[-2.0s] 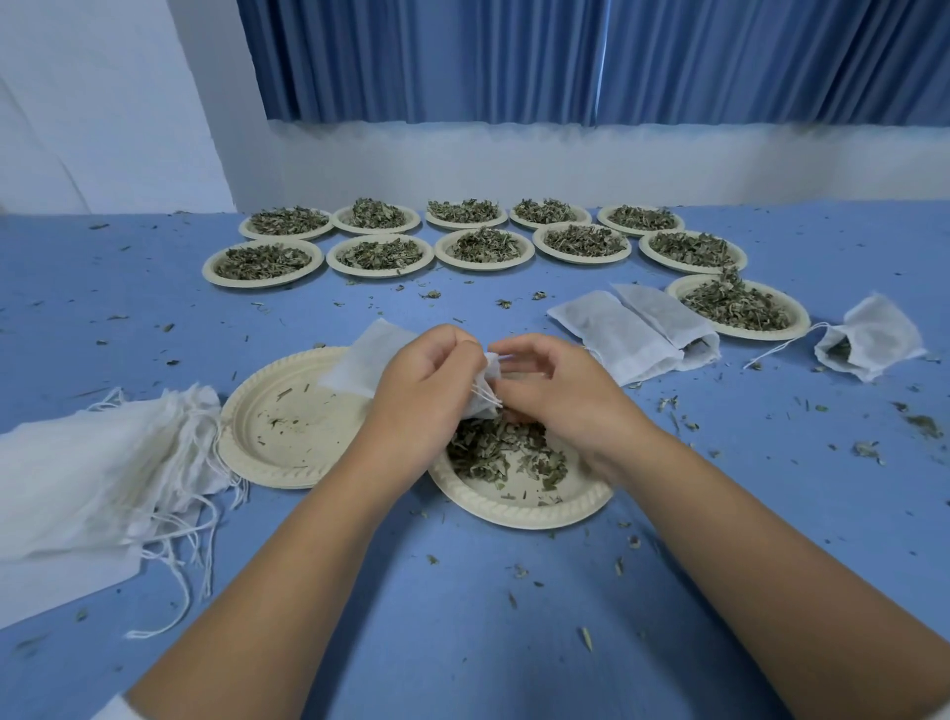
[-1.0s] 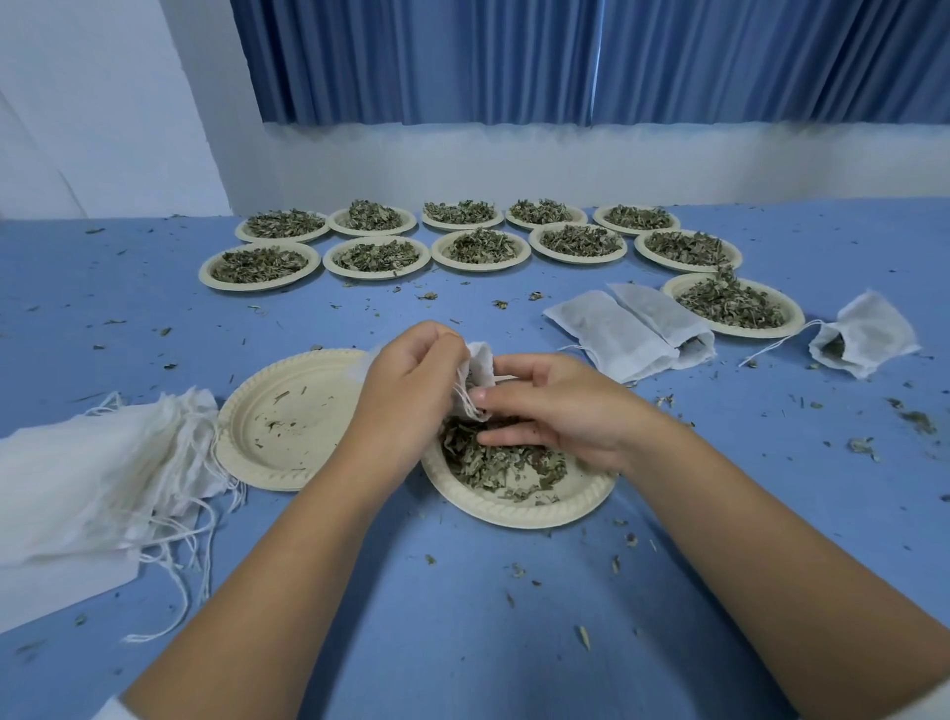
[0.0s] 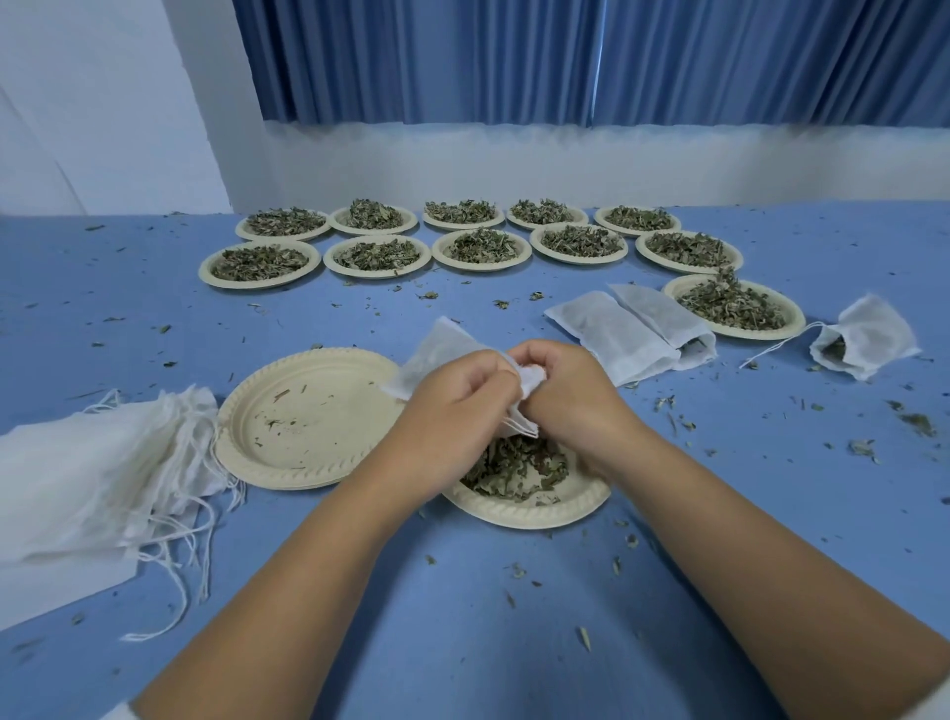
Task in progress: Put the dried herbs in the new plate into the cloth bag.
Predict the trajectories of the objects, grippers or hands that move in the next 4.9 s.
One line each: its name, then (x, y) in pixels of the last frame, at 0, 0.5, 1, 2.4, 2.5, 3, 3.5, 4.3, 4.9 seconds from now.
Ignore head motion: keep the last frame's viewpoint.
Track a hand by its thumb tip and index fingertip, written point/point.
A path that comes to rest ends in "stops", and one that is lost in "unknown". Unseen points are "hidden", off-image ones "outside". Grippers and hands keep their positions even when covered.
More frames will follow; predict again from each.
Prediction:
white drawstring cloth bag: (453, 361) (447, 364) (444, 352) (456, 357) (457, 360) (416, 369) (393, 373) stops
clump of dried herbs: (512, 465) (512, 465) (512, 465) (523, 364) (524, 347) (507, 364) (506, 385) (510, 388) (502, 397)
left hand: (514, 384)/(515, 403) (498, 377)/(506, 395) (415, 335)/(405, 354) (431, 340)/(433, 361) (440, 344)/(443, 361) (468, 334)/(470, 352) (482, 348)/(486, 362) (492, 372)/(480, 376) (496, 352)/(482, 369)
right hand: (503, 395)/(490, 380) (497, 391)/(487, 368) (482, 413)/(474, 400) (523, 369)/(514, 343) (524, 349)/(519, 324) (501, 369)/(494, 348) (501, 397)/(479, 383) (497, 407)/(477, 360) (493, 385)/(487, 367)

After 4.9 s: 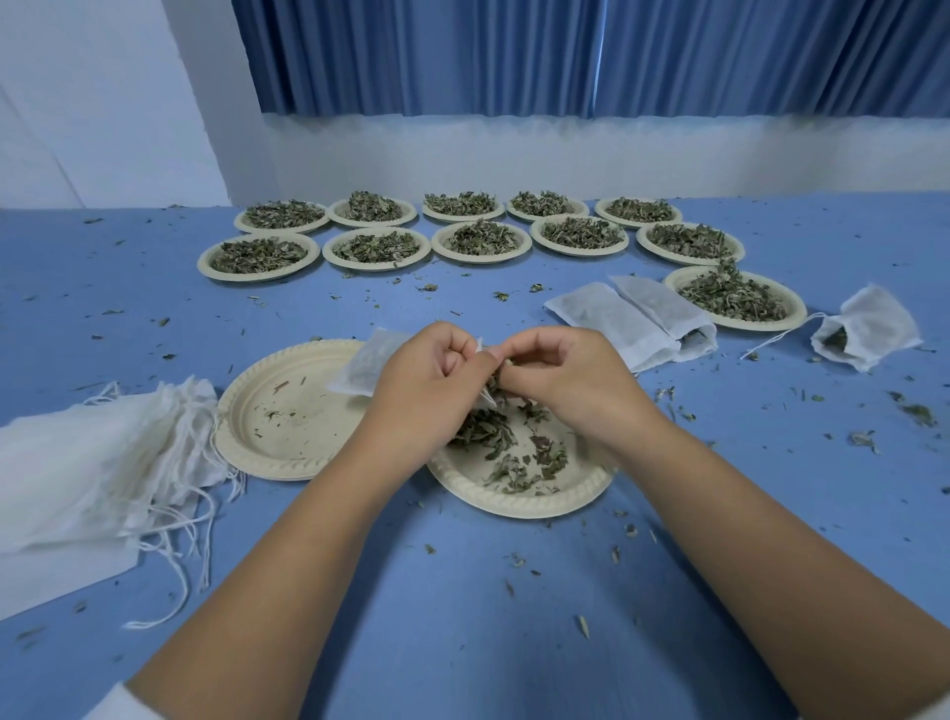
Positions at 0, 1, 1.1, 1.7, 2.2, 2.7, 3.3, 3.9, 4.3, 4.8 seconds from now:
white drawstring cloth bag: (389, 364) (387, 366) (387, 366) (432, 371) (424, 351) (407, 352) (443, 352) (426, 358) (463, 361) (453, 355)
left hand: (495, 343)/(481, 360) (494, 344)/(481, 363) (493, 343)/(480, 362) (502, 342)/(491, 362) (504, 334)/(484, 362) (504, 346)/(489, 364) (541, 374)/(518, 395) (535, 368)/(524, 388) (473, 326)/(470, 352) (449, 318)/(441, 345)
right hand: (492, 376)/(486, 358) (485, 374)/(472, 369) (487, 370)/(472, 368) (482, 371)/(474, 367) (495, 354)/(483, 354) (484, 385)/(487, 372) (512, 385)/(511, 392) (498, 389)/(495, 400) (489, 376)/(467, 383) (462, 449)/(451, 441)

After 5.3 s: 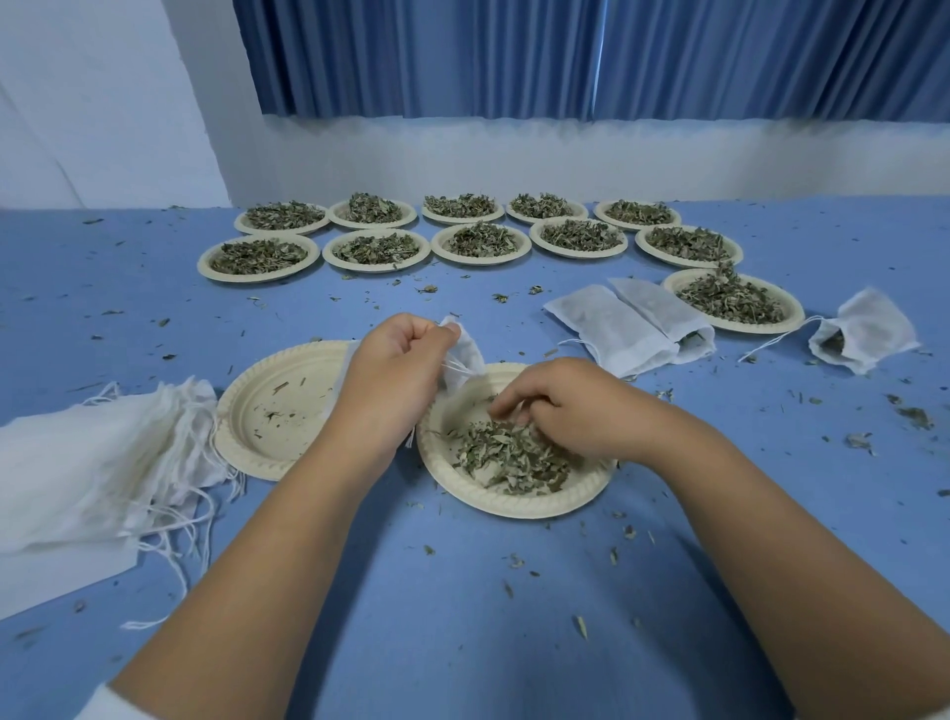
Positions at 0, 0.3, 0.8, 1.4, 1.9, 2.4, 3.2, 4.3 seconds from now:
white drawstring cloth bag: (453, 358) (452, 355) (455, 357) (454, 357) (454, 357) (449, 364) (414, 364) (432, 362)
clump of dried herbs: (508, 454) (508, 454) (484, 450) (480, 451) (487, 453) (511, 377) (517, 399) (519, 413)
left hand: (452, 322)/(446, 348) (450, 316)/(442, 343) (454, 319)/(442, 345) (455, 317)/(445, 346) (455, 321)/(444, 349) (465, 331)/(457, 360) (523, 376)/(508, 402) (525, 375)/(510, 400)
right hand: (540, 399)/(488, 409) (552, 437)/(494, 419) (497, 474)/(461, 409) (471, 470)/(449, 433) (467, 460)/(453, 442) (504, 373)/(498, 359) (501, 395)/(496, 381) (500, 385)/(500, 381)

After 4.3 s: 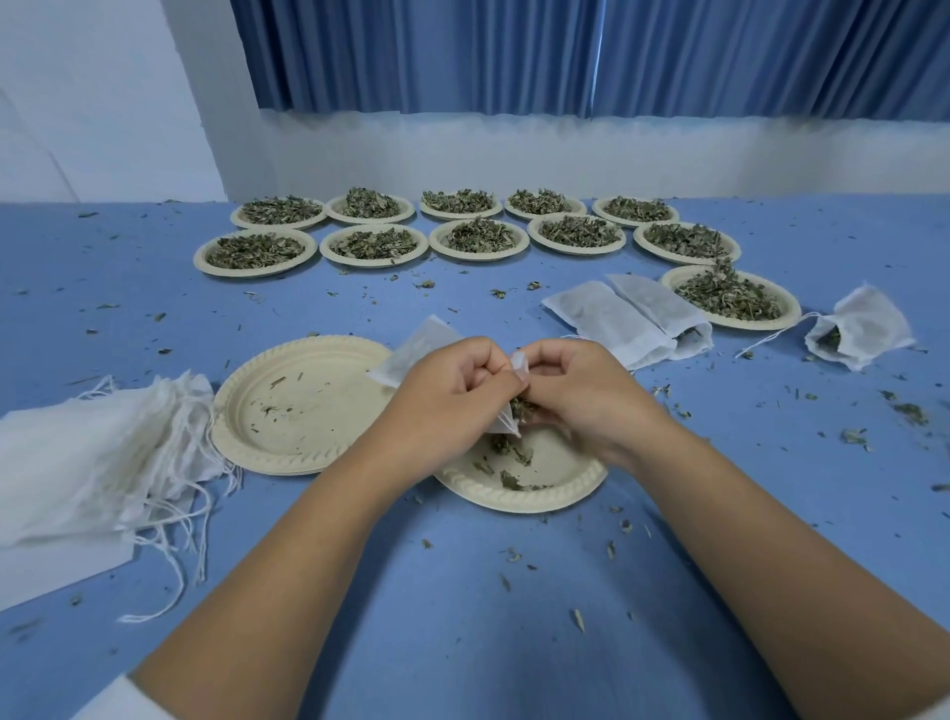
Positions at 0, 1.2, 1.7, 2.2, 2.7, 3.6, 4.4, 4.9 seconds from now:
white drawstring cloth bag: (430, 356) (401, 353) (461, 375) (473, 370) (434, 358) (450, 351) stops
clump of dried herbs: (518, 405) hidden hidden (494, 375) hidden hidden hidden hidden
pinch of dried herbs: hidden (506, 451) (506, 451) (506, 451) (506, 451) (506, 451) (506, 451) (475, 463)
left hand: (524, 370)/(508, 394) (495, 349)/(486, 376) (521, 363)/(508, 390) (486, 339)/(483, 365) (511, 353)/(501, 380) (448, 321)/(436, 349) (454, 320)/(446, 349) (454, 321)/(446, 350)
right hand: (498, 379)/(498, 376) (483, 390)/(498, 368) (485, 388)/(494, 374) (496, 380)/(480, 360) (488, 382)/(494, 376) (518, 405)/(469, 427) (529, 466)/(474, 445) (481, 482)/(443, 444)

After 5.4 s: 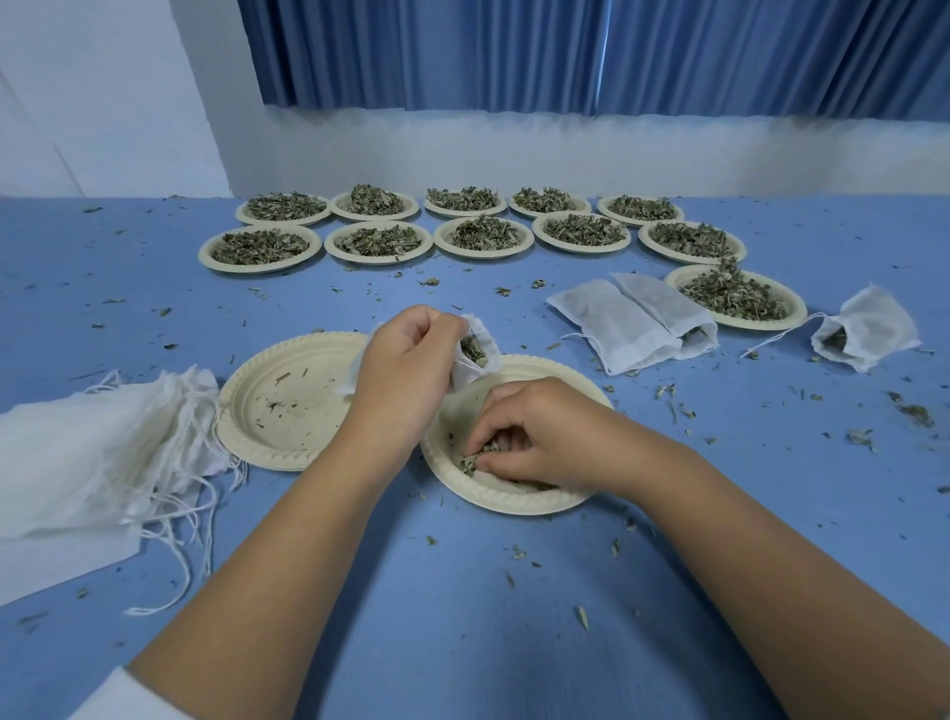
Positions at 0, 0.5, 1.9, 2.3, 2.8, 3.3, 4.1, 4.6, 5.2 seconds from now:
white drawstring cloth bag: (460, 350) (428, 356) (412, 354) (470, 359) (448, 348) (434, 355) (455, 369) (518, 299) (645, 285)
pinch of dried herbs: (481, 456) (513, 353) hidden hidden hidden hidden hidden hidden hidden
left hand: (461, 322)/(448, 349) (476, 330)/(464, 356) (497, 339)/(492, 364) (492, 334)/(494, 367) (534, 363)/(534, 393) (499, 339)/(498, 366) (500, 339)/(491, 367) (513, 369)/(519, 355) (507, 375)/(513, 365)
right hand: (477, 460)/(460, 457) (510, 358)/(507, 344) (490, 377)/(493, 363) (491, 377)/(477, 368) (514, 383)/(538, 389) (491, 365)/(476, 376) (507, 351)/(497, 385) (559, 324)/(562, 277) (660, 322)/(640, 305)

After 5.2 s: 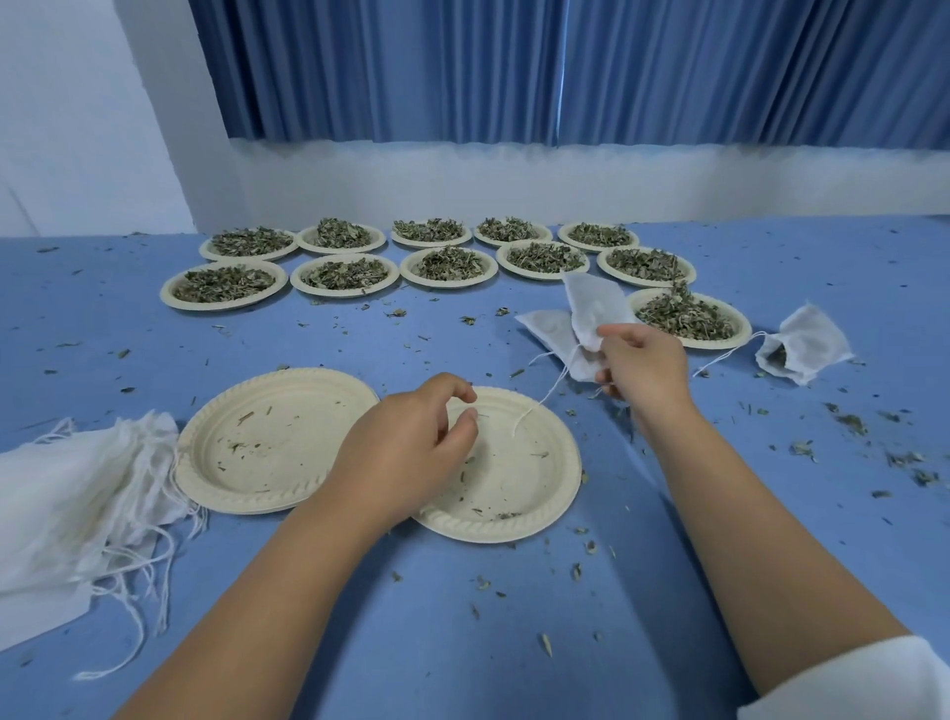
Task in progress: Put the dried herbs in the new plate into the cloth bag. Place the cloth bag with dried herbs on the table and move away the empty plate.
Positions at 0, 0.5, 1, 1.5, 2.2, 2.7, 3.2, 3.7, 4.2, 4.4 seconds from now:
beige paper plate: (487, 465) (487, 465) (495, 451) (349, 415) (276, 439) (276, 439) (276, 439) (276, 439) (271, 417) (270, 378)
beige paper plate: (276, 439) (276, 439) (276, 439) (276, 439) hidden hidden hidden hidden (282, 422) (279, 382)
paper plate of dried herbs: (344, 276) (344, 276) (344, 276) (344, 276) (344, 276) (340, 276) (337, 281) (387, 342) (443, 372) (439, 372)
left hand: (468, 406)/(474, 396) (459, 405)/(464, 405) (453, 401)/(459, 408) (327, 345)/(335, 353) (306, 343)/(318, 353) (261, 327)/(278, 337) (267, 329)/(282, 339) (303, 338)/(315, 354) (369, 442)/(348, 430) (326, 404)/(333, 387)
right hand: (615, 346)/(596, 331) (519, 399)/(573, 407) (547, 412)/(550, 406) (422, 384)/(431, 384) (368, 331)/(377, 344) (359, 315)/(363, 302) (357, 315)/(352, 304) (441, 369)/(429, 361) (501, 403)/(481, 397) (499, 407)/(480, 401)

